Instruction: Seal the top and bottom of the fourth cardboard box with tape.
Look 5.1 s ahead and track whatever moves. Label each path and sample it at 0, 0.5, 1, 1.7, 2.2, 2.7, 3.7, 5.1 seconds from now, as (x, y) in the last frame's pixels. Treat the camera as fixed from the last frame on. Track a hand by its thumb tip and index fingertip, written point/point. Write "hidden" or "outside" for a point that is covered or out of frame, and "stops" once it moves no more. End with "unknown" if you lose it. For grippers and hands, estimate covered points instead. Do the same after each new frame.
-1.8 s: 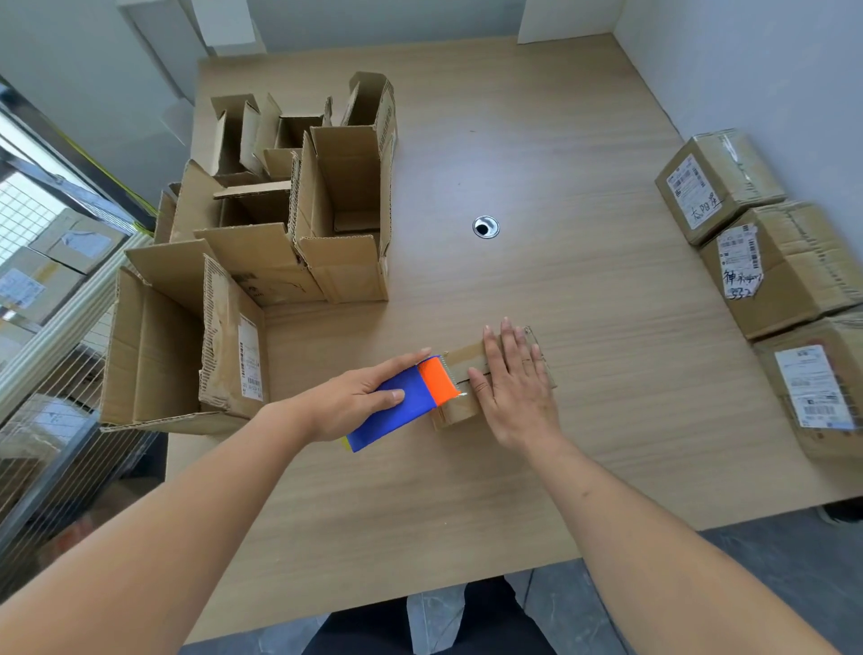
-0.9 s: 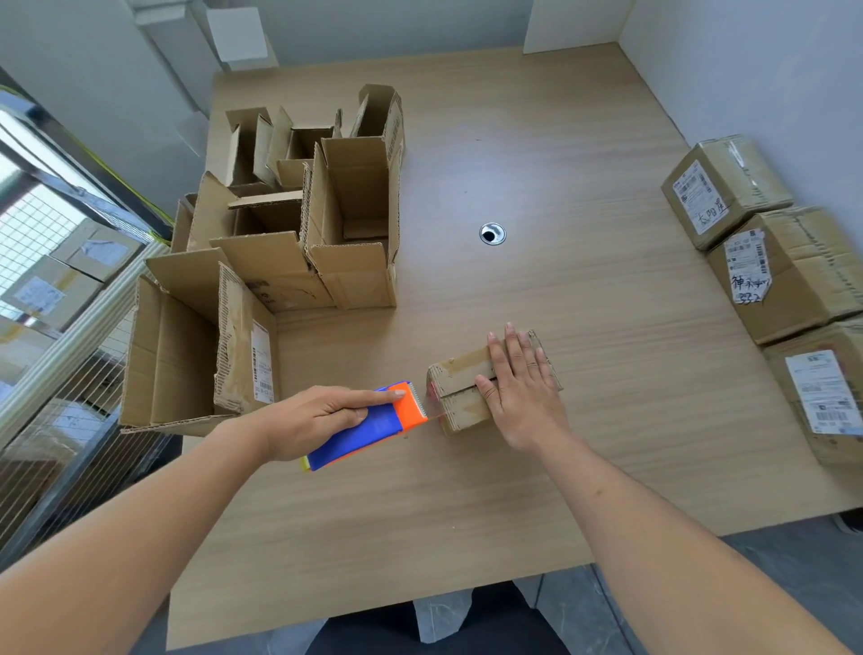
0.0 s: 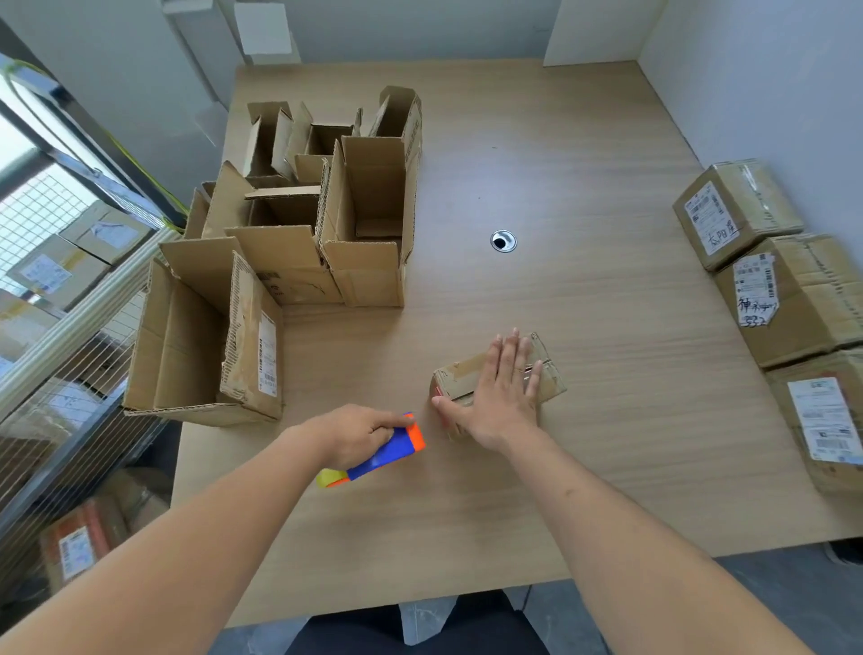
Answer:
blue and orange tape dispenser: (375, 455) (390, 416) (382, 431) (424, 446) (441, 454) (443, 419) (406, 449) (393, 496)
small cardboard box with red patch: (495, 384) (498, 367) (463, 405) (473, 422) stops
left hand: (388, 424)/(417, 415) (387, 410)/(407, 377) (372, 430)/(396, 389) (407, 451)/(448, 414) (432, 440)/(476, 411) (449, 420)/(475, 372) (418, 442)/(446, 402) (407, 489)/(434, 452)
right hand: (434, 394)/(505, 336) (451, 416)/(476, 332) (447, 474)/(444, 380) (462, 397)/(453, 386) (483, 405)/(475, 403) (489, 378)/(490, 383) (519, 404)/(522, 408) (515, 445)/(511, 418)

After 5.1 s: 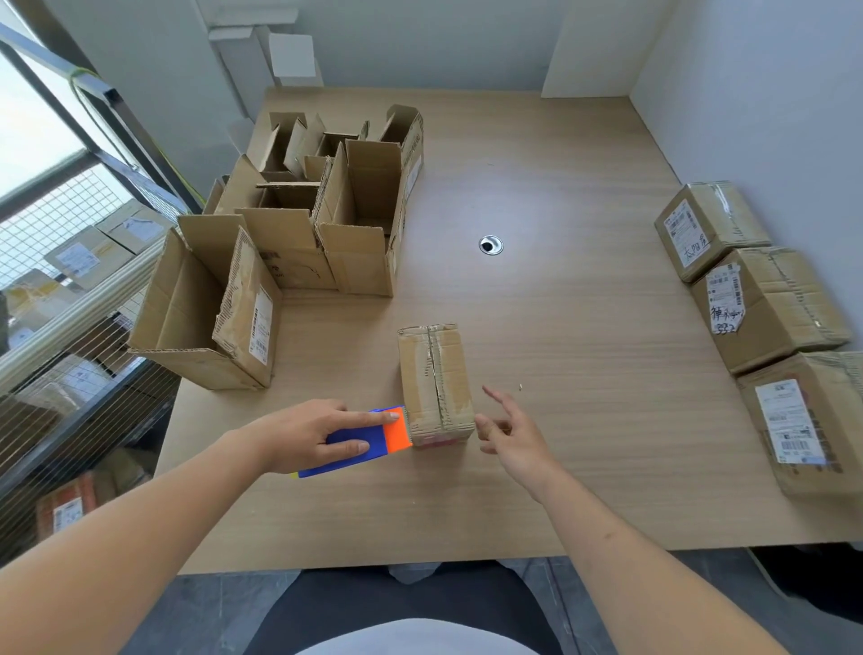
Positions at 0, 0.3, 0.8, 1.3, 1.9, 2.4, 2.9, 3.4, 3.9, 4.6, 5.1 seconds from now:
blue and orange tape dispenser: (355, 443) (372, 439) (401, 418) (380, 428) (357, 433) (366, 403) (329, 378) (328, 381) (335, 400) (373, 420) (334, 433)
small cardboard box with red patch: (436, 384) (442, 379) (447, 353) (447, 354) (452, 353) (446, 351) (448, 371) (440, 360) (416, 360) stops
left hand: (368, 439)/(396, 407) (384, 435)/(411, 406) (413, 413)/(435, 383) (384, 428)/(406, 394) (371, 417)/(386, 389) (370, 401)/(385, 365) (332, 379)/(348, 338) (327, 389)/(343, 334) (331, 410)/(357, 349) (378, 412)/(404, 363) (344, 423)/(374, 381)
right hand: (478, 417)/(477, 394) (464, 430)/(465, 409) (466, 398)/(464, 359) (452, 391)/(466, 348) (444, 415)/(466, 352) (439, 402)/(465, 351) (478, 408)/(438, 375) (414, 417)/(423, 374) (405, 379)/(395, 371) (432, 392)/(431, 397) (480, 392)/(481, 397)

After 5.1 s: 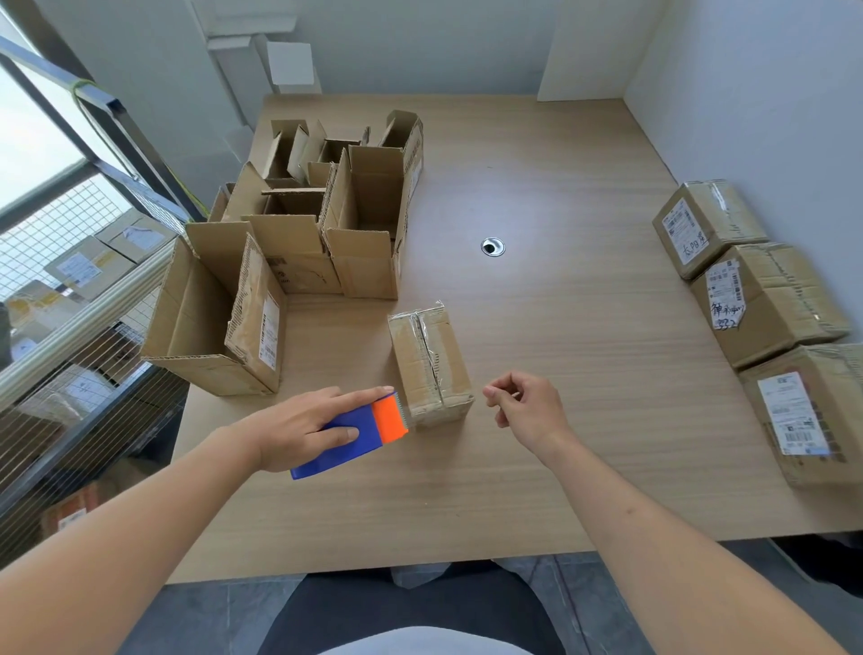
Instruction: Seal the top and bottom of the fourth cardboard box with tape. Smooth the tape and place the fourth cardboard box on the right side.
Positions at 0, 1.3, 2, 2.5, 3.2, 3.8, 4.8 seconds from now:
blue and orange tape dispenser: (351, 435) (382, 380) (360, 389) (349, 423) (369, 409) (380, 430) (380, 430)
left hand: (358, 425)/(387, 383) (379, 413)/(407, 376) (367, 429)/(391, 388) (368, 422)/(384, 396) (378, 423)/(382, 387) (432, 425)/(433, 405) (420, 433)/(435, 405)
right hand: (490, 391)/(491, 396) (444, 413)/(456, 391) (426, 393)/(440, 345) (423, 403)/(439, 346) (417, 408)/(444, 351) (466, 415)/(451, 365) (480, 408)/(484, 395)

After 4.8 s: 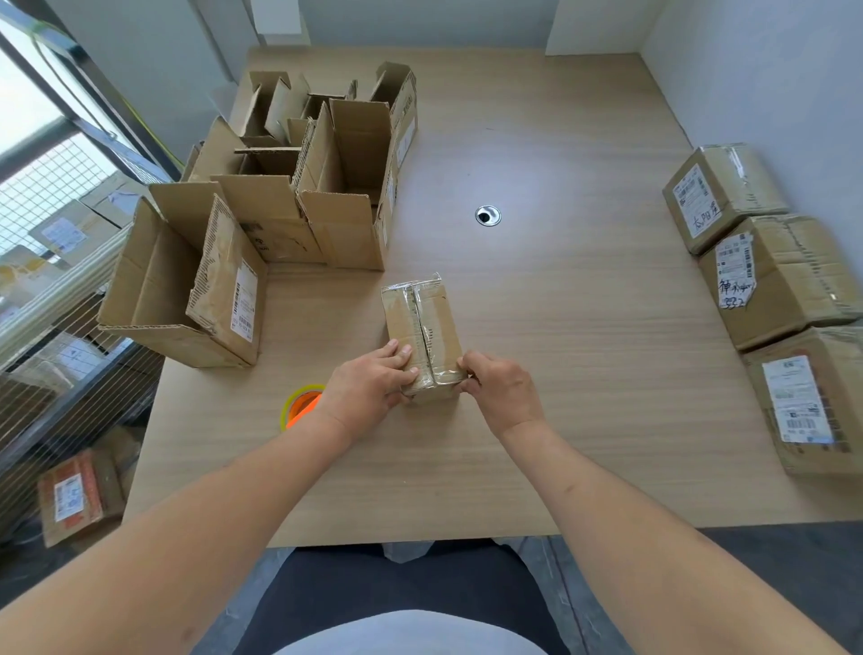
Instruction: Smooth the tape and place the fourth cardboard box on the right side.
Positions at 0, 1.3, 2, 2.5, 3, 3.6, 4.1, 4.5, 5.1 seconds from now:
small cardboard box with red patch: (423, 338) (453, 364) (447, 360) (445, 359) (446, 351) (444, 336) (485, 336) (544, 312) (698, 315)
left hand: (398, 411)/(414, 382) (408, 384)/(424, 345) (425, 421)/(433, 396) (402, 420)/(422, 395) (402, 414)/(410, 350) (386, 376)/(390, 341) (419, 347)/(418, 304) (466, 303)/(467, 250) (593, 295)/(601, 239)
right hand: (461, 386)/(467, 373) (512, 384)/(473, 330) (455, 423)/(438, 366) (445, 420)/(439, 370) (415, 411)/(448, 361) (403, 385)/(438, 325) (454, 359)/(483, 301) (509, 334)/(546, 262) (654, 327)/(715, 251)

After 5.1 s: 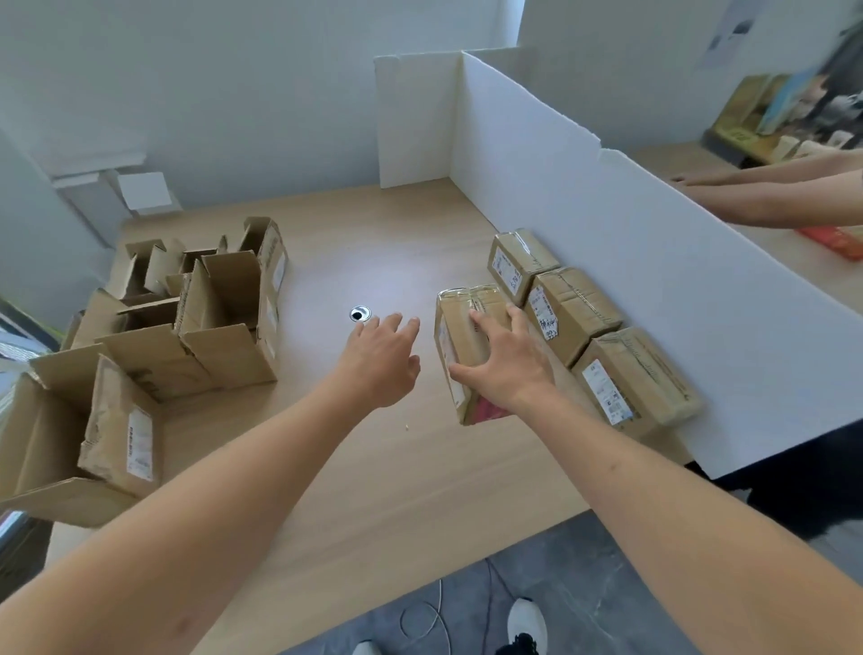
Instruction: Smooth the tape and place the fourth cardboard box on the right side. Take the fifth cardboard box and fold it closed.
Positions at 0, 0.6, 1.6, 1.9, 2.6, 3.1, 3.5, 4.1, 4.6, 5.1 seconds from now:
small cardboard box with red patch: (476, 352) (566, 321) (491, 278) stops
left hand: (414, 356)/(411, 318) (531, 314)/(516, 285) (475, 269)/(462, 251) (471, 277)/(458, 261) (470, 277)/(457, 261) (465, 276)/(441, 252) (430, 331)/(390, 303) (118, 498)/(69, 449) outside (13, 474)/(13, 447)
right hand: (449, 367)/(474, 311) (573, 324)/(577, 276) (487, 273)/(493, 247) (480, 271)/(489, 252) (496, 259)/(492, 247) (491, 249)/(480, 235) (465, 299)/(446, 282) (182, 447)/(181, 394) (35, 497)/(65, 458) (45, 458)/(70, 440)

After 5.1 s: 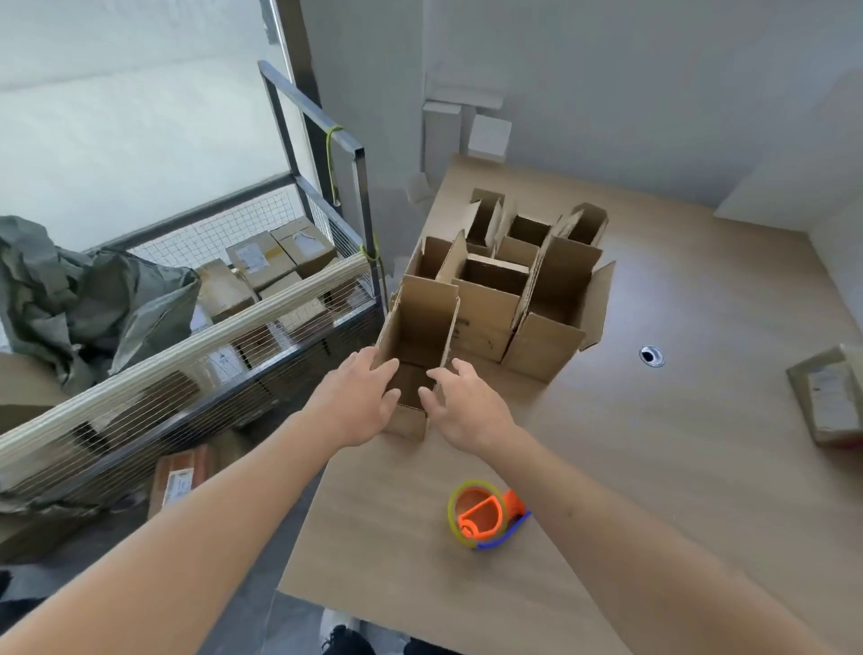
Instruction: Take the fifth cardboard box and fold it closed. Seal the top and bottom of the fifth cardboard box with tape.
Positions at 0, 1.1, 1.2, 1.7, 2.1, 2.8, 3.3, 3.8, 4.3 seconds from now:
blue and orange tape dispenser: (487, 515) (487, 515) (487, 515) (487, 515) (487, 515) (487, 515) (487, 515) (498, 505) (546, 454)
larger cardboard box with white label: (417, 351) (476, 393) (512, 400) (659, 474) (649, 491) (647, 495) (625, 487) (624, 485) (572, 491)
left hand: (398, 388)/(395, 357) (442, 372)/(454, 327) (478, 381)/(487, 334) (631, 499)/(645, 423) (635, 517)/(627, 481) (644, 515)/(632, 478) (584, 495)/(552, 450) (505, 541)/(525, 472) (543, 489)/(576, 437)
right hand: (424, 389)/(430, 375) (564, 454)/(532, 409) (620, 469)/(586, 424) (830, 541)/(780, 491) (772, 552)/(749, 484) (735, 503)/(752, 458) (676, 515)/(669, 474) (668, 513)/(661, 475) (611, 517)/(611, 476)

